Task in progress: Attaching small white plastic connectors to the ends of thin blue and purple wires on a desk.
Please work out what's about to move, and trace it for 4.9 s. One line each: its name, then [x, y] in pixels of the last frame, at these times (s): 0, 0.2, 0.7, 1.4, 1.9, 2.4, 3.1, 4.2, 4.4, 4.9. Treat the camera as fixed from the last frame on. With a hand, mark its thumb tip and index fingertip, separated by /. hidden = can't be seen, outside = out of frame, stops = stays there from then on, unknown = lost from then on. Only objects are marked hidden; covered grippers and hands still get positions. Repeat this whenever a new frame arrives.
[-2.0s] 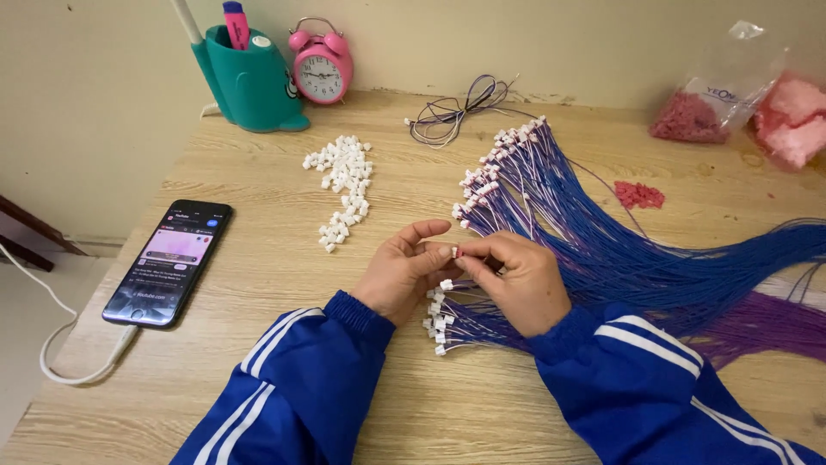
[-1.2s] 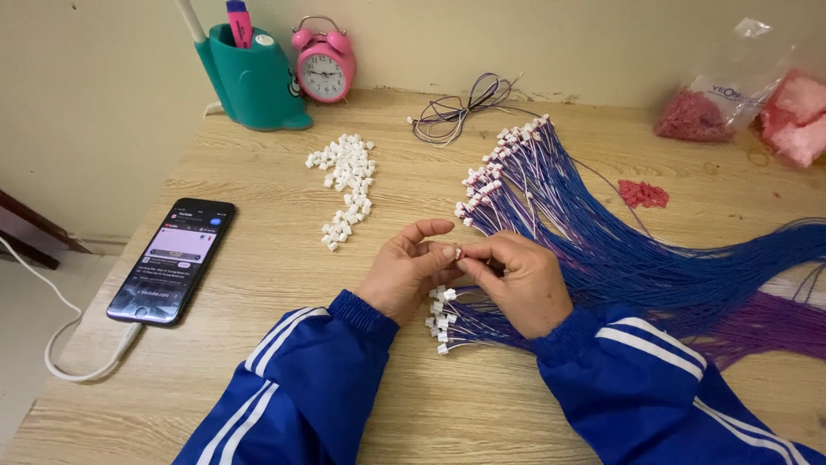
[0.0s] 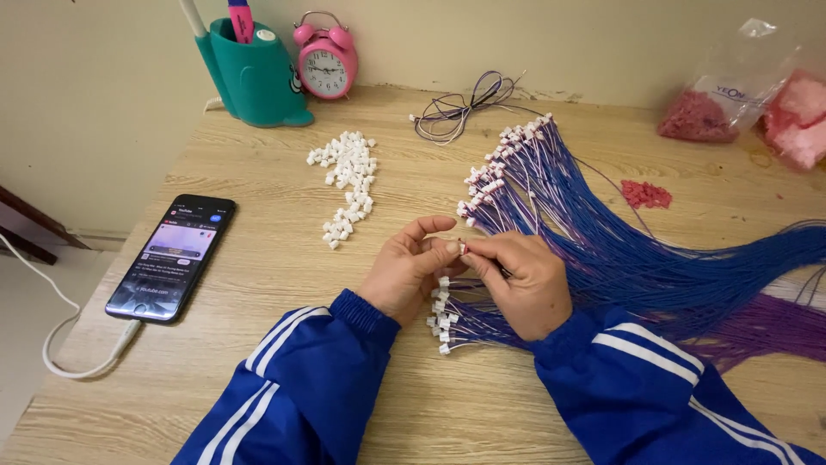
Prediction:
left hand: [459, 245]/[453, 222] [460, 248]/[452, 225] [467, 251]/[458, 230] [231, 263]/[206, 233] [192, 293]/[173, 271] [191, 230]/[175, 210] [173, 293]/[169, 270] [152, 307]/[137, 269] [158, 304]/[143, 265] [180, 303]/[164, 263]

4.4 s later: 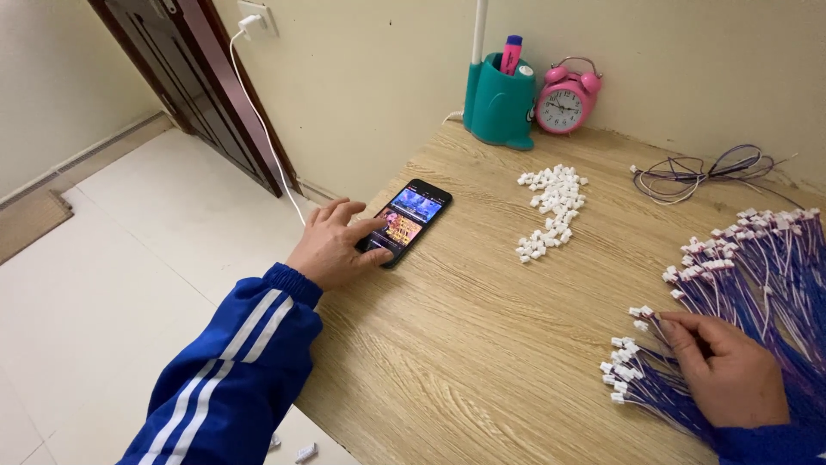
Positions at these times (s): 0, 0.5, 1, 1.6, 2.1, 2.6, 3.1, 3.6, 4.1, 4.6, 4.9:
left hand: [388, 253]/[385, 221] [405, 258]/[398, 225] [398, 245]/[394, 210] [402, 252]/[398, 218] [401, 251]/[398, 215] [403, 249]/[396, 210] [420, 259]/[412, 206] [622, 295]/[643, 265] [652, 279]/[662, 280] [644, 331]/[642, 320] [625, 339]/[631, 323]
right hand: [668, 329]/[663, 318] [668, 330]/[663, 317] [668, 329]/[662, 319] [667, 329]/[664, 321] [668, 330]/[661, 321] [668, 329]/[662, 321] [667, 331]/[660, 321] [669, 337]/[668, 308] [685, 335]/[679, 304] [673, 337]/[672, 312] [665, 328]/[670, 329]

